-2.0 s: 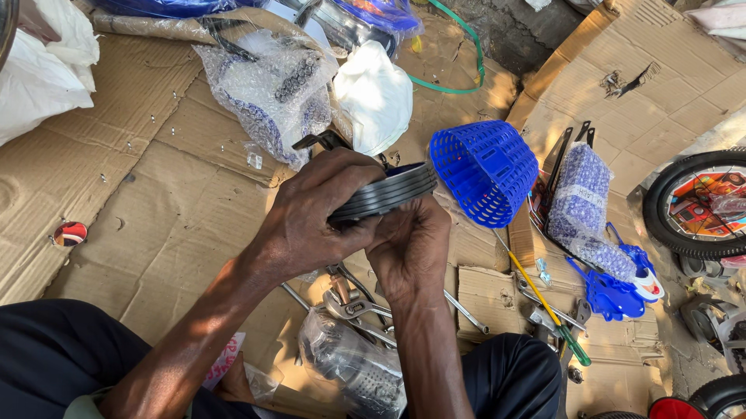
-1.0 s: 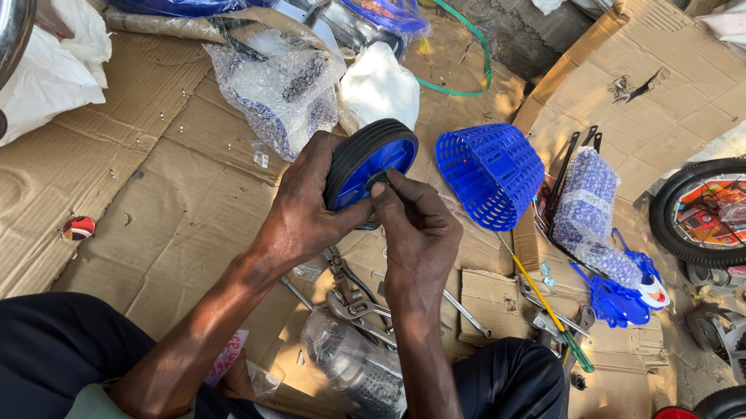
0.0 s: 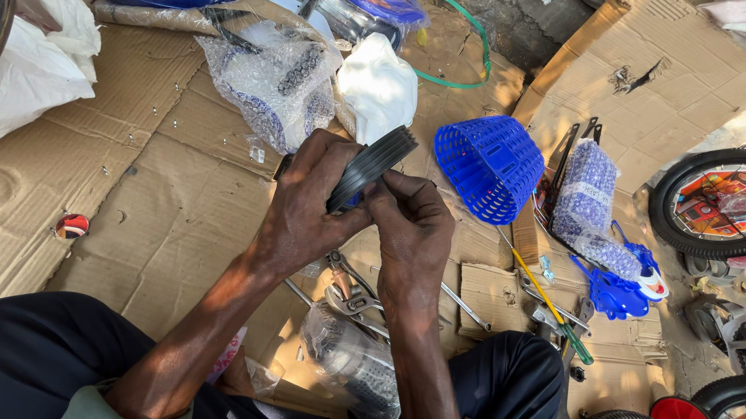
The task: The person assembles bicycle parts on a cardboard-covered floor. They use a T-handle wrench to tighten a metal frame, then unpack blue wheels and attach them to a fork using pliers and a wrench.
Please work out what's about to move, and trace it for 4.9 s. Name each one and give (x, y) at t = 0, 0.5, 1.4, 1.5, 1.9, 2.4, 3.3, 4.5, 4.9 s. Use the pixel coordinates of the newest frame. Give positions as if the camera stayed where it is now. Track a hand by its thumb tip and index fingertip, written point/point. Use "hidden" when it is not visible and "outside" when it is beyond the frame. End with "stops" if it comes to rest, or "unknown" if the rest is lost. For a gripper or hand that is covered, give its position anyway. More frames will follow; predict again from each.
blue training wheel with black bracket and hub cap: (372, 170) (335, 143) (326, 160) (333, 151) (344, 167) (352, 176) (341, 165) (334, 169) (342, 176)
silver groove-joint pliers: (361, 303) (361, 303) (363, 309) (375, 307) (416, 251) (391, 201) (425, 214) (404, 196) (386, 189)
left hand: (376, 204)/(362, 152) (349, 162)/(322, 117) (299, 170)/(320, 105) (314, 162)/(322, 105) (345, 175)/(334, 129) (354, 185)/(345, 137) (337, 163)/(333, 140) (341, 169)/(323, 139) (350, 174)/(335, 141)
right hand: (377, 194)/(379, 183) (397, 192)/(387, 182) (374, 338)/(378, 295) (379, 335)/(384, 291) (422, 273)/(411, 256) (408, 221)/(417, 219) (406, 226)/(400, 218) (373, 254)/(412, 233) (391, 236)/(430, 182)

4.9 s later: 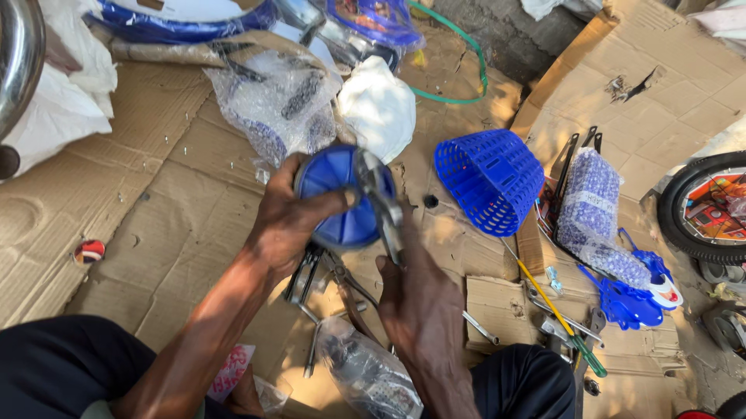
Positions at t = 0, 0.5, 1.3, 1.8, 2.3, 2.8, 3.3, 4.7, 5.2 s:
blue training wheel with black bracket and hub cap: (344, 197) (352, 202) (346, 189) (330, 199) (335, 181) (335, 190) (335, 197) (564, 209) (558, 208)
silver groove-joint pliers: (385, 207) (382, 214) (390, 203) (380, 208) (390, 201) (390, 221) (385, 273) (381, 280) (381, 280)
blue plastic bicycle basket: (490, 179) (490, 179) (490, 179) (490, 179) (490, 179) (490, 179) (490, 179) (490, 179) (502, 121)
left hand: (351, 195)/(336, 164) (358, 201)/(336, 172) (332, 171)/(330, 165) (280, 140)/(307, 182) (280, 139)/(302, 177) (279, 133)/(305, 175) (285, 145)/(336, 154) (250, 154)/(282, 174) (242, 173)/(265, 182)
right hand: (393, 252)/(428, 198) (387, 264)/(414, 205) (386, 258)/(423, 193) (383, 262)/(417, 202) (384, 270)/(426, 220) (372, 276)/(407, 230) (380, 269)/(390, 247) (545, 232)/(565, 230) (517, 172)/(540, 149)

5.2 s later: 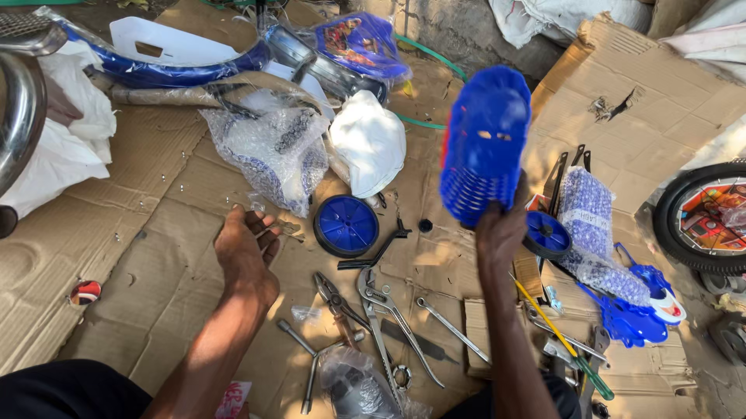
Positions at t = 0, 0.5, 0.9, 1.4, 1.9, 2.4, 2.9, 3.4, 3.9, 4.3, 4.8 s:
blue training wheel with black tyre: (346, 225) (346, 225) (346, 225) (346, 225) (343, 228) (384, 220) (359, 223) (344, 226) (344, 247) (349, 227) (362, 231)
black bent metal bracket with axle bolt: (378, 253) (378, 253) (374, 250) (291, 216) (286, 194) (318, 211) (303, 265) (300, 271) (285, 319) (292, 278) (273, 283)
blue plastic bicycle basket: (485, 145) (139, 143) (146, 131) stops
left hand: (235, 206)/(257, 213) (178, 190)/(198, 195) (262, 217)/(274, 224) (297, 194)/(311, 200) (299, 203)/(278, 197) (337, 219)/(311, 204) (329, 215)/(328, 202) (331, 218)/(330, 202) (341, 239)/(358, 261) (332, 219)/(335, 214) (340, 244)/(355, 223)
right hand: (503, 193)/(525, 170) (246, 257)/(236, 214) (372, 263)/(366, 241) (350, 264)/(356, 235) (348, 226)/(386, 209) (395, 247)/(398, 219) (353, 258)/(366, 242) (330, 274)/(344, 258) (341, 321)/(357, 192) (339, 261)/(381, 186) (362, 281)/(398, 196)

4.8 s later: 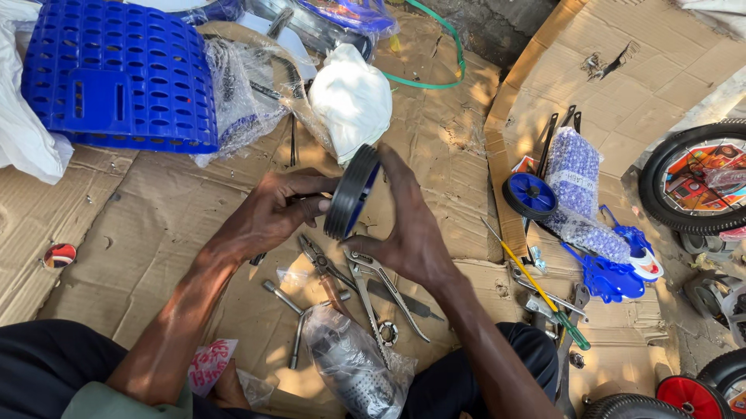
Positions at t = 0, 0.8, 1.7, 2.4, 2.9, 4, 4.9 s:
blue training wheel with black tyre: (353, 192) (316, 147) (350, 188) (344, 189) (317, 165) (340, 192) (352, 196)
black bent metal bracket with axle bolt: (263, 247) (292, 232) hidden (282, 271) (266, 257) (291, 264) hidden
small metal washer: hidden hidden (376, 239) (352, 188) (325, 165) (350, 188) (357, 204)
left hand: (330, 206)/(345, 185) (330, 200)/(328, 167) (338, 231)/(335, 172) (340, 218)/(342, 185) (317, 185)/(319, 163) (336, 199)/(346, 216) (354, 219)/(350, 176)
right hand: (353, 245)/(390, 157) (387, 283)/(390, 278) (379, 235)/(378, 232) (359, 185)/(359, 182) (371, 263)/(369, 260) (367, 198)/(367, 192) (374, 199)/(377, 195)

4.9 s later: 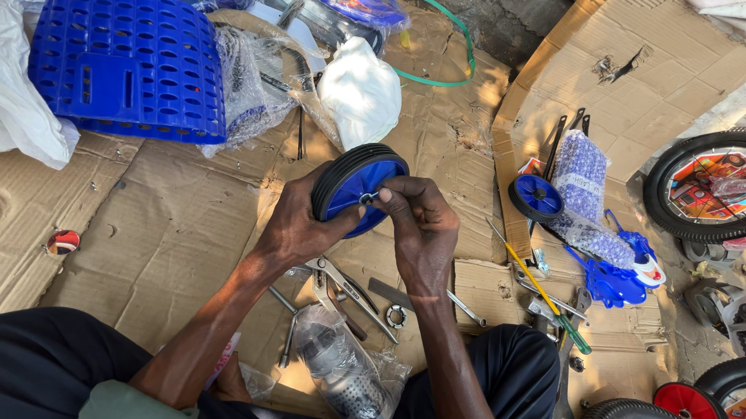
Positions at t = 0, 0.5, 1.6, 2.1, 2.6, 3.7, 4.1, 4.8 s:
blue training wheel with black tyre: (360, 191) (359, 195) (328, 173) (269, 150) (297, 126) (285, 111) (291, 116) (294, 122)
black bent metal bracket with axle bolt: hidden hidden hidden (293, 197) (355, 116) (331, 78) (335, 80) (338, 88)
silver groove-joint pliers: (330, 276) (330, 276) (330, 276) (319, 274) (320, 283) (366, 201) (331, 189) (324, 192)
small metal washer: (365, 199) (365, 201) (335, 176) (275, 152) (303, 134) (291, 122) (299, 128) (301, 134)
small metal nut: (371, 198) (368, 202) (337, 177) (278, 151) (305, 134) (294, 123) (301, 129) (304, 136)
left hand: (361, 214)/(358, 170) (357, 215)/(359, 184) (332, 176)/(336, 158) (269, 145)/(269, 125) (292, 134)/(291, 109) (288, 124)/(282, 95) (294, 130)/(289, 105) (295, 133)/(291, 111)
right hand: (383, 195)/(386, 190) (375, 198)/(377, 190) (358, 205)/(349, 186) (337, 310)/(345, 279) (329, 311)/(336, 282) (357, 233)/(351, 234) (333, 222)/(324, 212) (328, 223)/(316, 223)

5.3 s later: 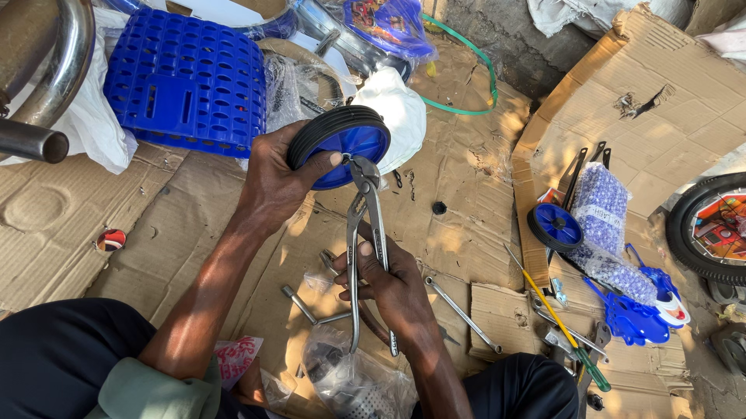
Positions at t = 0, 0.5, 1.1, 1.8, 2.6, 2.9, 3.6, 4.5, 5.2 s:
blue training wheel with black tyre: (339, 147) (348, 155) (343, 179) (322, 194) (330, 203) (331, 205) (338, 206) (342, 202) (333, 194)
black bent metal bracket with axle bolt: (371, 114) (363, 113) (370, 107) (316, 111) (332, 115) (334, 114) (334, 115) (331, 113) (336, 105)
silver groove-joint pliers: (365, 209) (363, 221) (375, 238) (361, 255) (346, 254) (346, 256) (350, 258) (360, 252) (345, 272)
small metal washer: (345, 158) (346, 173) (347, 189) (329, 200) hidden hidden hidden hidden (340, 202)
small metal nut: (347, 159) (355, 169) (351, 190) (332, 201) (339, 212) (339, 215) (347, 215) (352, 210) (342, 203)
left hand: (340, 159)/(335, 136) (350, 170)/(342, 143) (298, 141)/(335, 151) (324, 161)/(339, 152) (333, 158)/(352, 151) (337, 160)/(357, 151) (339, 161)/(355, 151) (338, 161)/(357, 146) (334, 145)/(351, 149)
right hand: (362, 239)/(350, 239) (365, 245)/(328, 265) (375, 273)/(355, 307) (363, 295)/(340, 286) (387, 287)/(322, 279) (389, 284)/(322, 278) (360, 297)/(322, 282) (374, 288)/(330, 277) (364, 303)/(381, 303)

